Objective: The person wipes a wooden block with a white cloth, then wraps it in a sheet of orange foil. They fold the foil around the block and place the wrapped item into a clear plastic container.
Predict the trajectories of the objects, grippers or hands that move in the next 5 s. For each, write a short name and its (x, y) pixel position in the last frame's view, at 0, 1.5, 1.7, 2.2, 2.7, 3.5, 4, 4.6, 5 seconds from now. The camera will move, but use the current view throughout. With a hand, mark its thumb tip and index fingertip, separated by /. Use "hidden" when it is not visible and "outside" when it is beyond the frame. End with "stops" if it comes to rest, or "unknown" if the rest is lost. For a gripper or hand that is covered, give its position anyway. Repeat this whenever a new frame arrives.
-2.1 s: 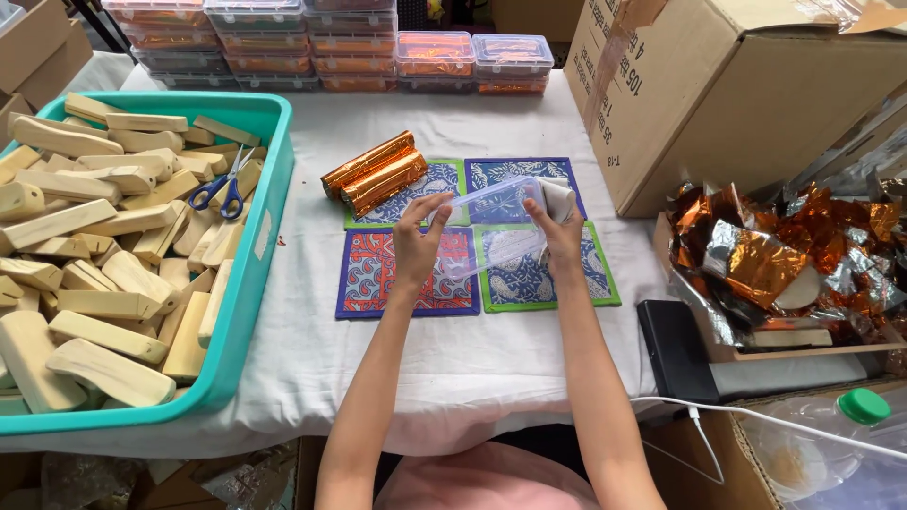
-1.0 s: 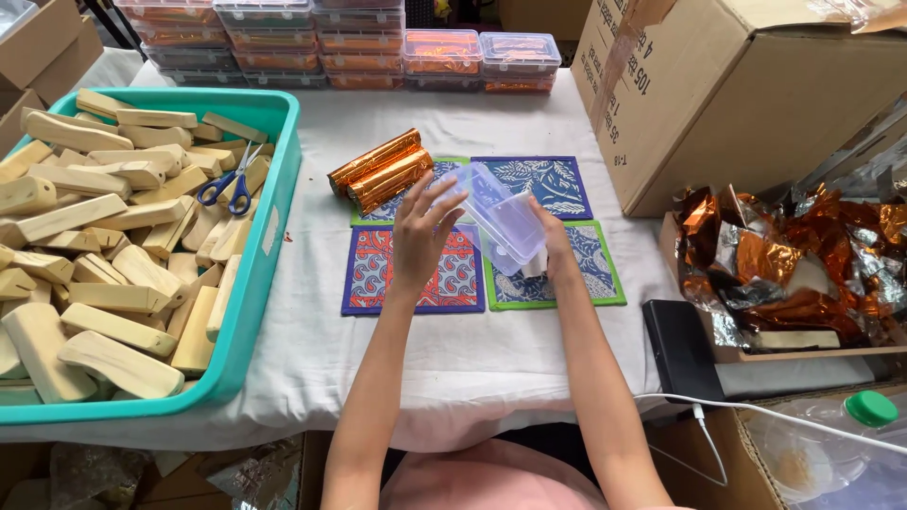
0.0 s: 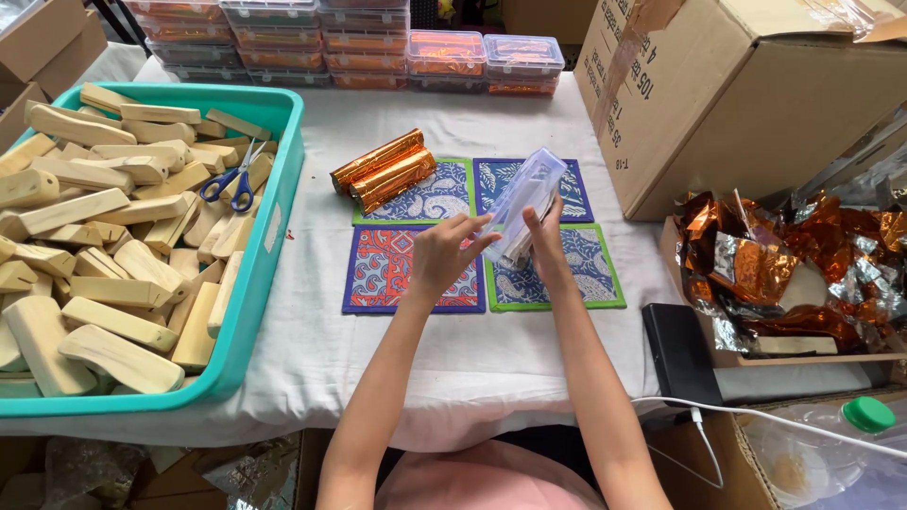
clear plastic container with hinged lid: (524, 207) (471, 204) (484, 208) stops
white cloth: (522, 238) (520, 203) (483, 242) (478, 235) (475, 239) (477, 240) (457, 251) (494, 246) (475, 245)
left hand: (498, 239)/(489, 219) (439, 209)/(438, 218) (449, 213)/(410, 193) (434, 201)/(390, 175) (293, 152)/(235, 166) (444, 222)/(421, 189) (438, 216)/(430, 190) stops
right hand: (532, 210)/(550, 183) (530, 205)/(524, 199) (490, 229)/(488, 228) (481, 250)/(479, 238) (483, 250)/(480, 237) (489, 242)/(493, 225) (455, 243)/(447, 234) (510, 248)/(500, 251) (492, 253)/(480, 253)

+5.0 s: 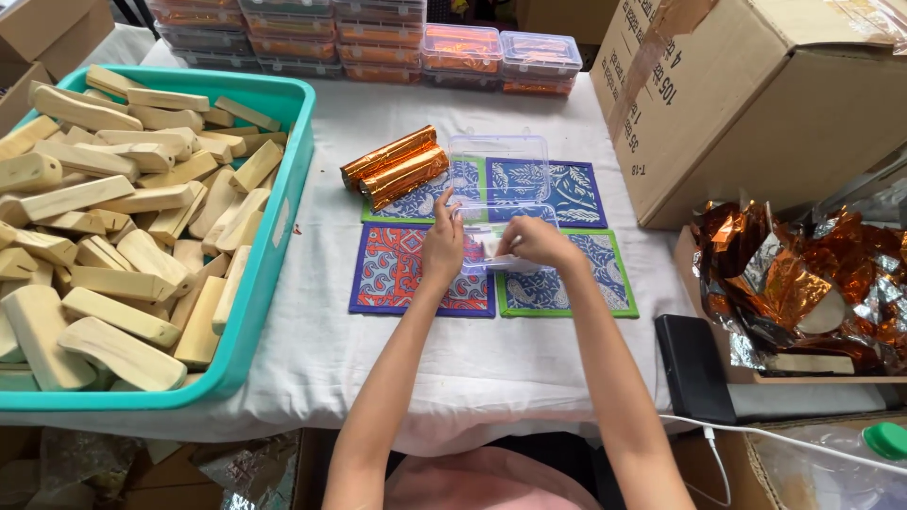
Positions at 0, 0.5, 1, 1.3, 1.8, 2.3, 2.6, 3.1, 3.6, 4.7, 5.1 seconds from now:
white cloth: (495, 245) (470, 239) (514, 233) (475, 252) (473, 231) (490, 253) (474, 245) (499, 232) (478, 244) (596, 218) (596, 218)
left hand: (457, 215)/(447, 189) (456, 213)/(455, 193) (454, 214)/(448, 192) (455, 214)/(448, 193) (455, 214)/(448, 192) (454, 214)/(445, 193) (453, 214)/(442, 194) (452, 216)/(443, 194) (452, 214)/(442, 194) (463, 213)/(444, 197) (407, 182)/(404, 167)
right hand: (511, 254)/(499, 253) (480, 228)/(471, 229) (520, 238)/(526, 237) (479, 260)/(483, 250) (486, 233)/(474, 225) (496, 258)/(497, 251) (471, 252)/(463, 246) (512, 223)/(506, 222) (488, 240)/(485, 239) (525, 213)/(523, 200) (518, 220)/(517, 210)

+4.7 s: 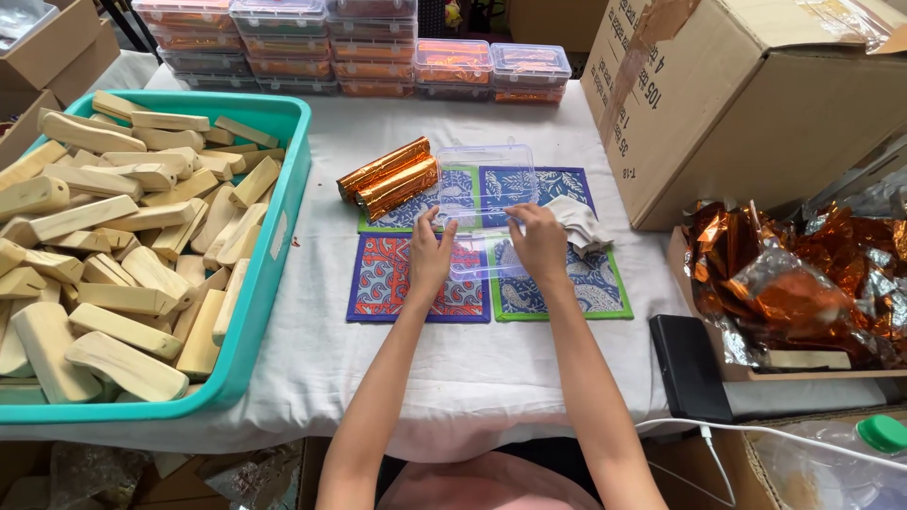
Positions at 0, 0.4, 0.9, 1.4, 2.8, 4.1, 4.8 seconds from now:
orange foil-wrapped block: (397, 187) (402, 182) (400, 177) (400, 178) (489, 211) (507, 201) (500, 205)
left hand: (452, 222)/(433, 208) (397, 193)/(394, 179) (391, 186)/(389, 176) (403, 204)/(390, 170) (480, 224)/(455, 203) (493, 227)/(455, 187) (474, 221)/(440, 189)
right hand: (512, 220)/(509, 208) (505, 227)/(504, 218) (502, 228)/(501, 221) (503, 228)/(501, 220) (511, 210)/(521, 184) (523, 195)/(524, 189) (527, 198)/(530, 195)

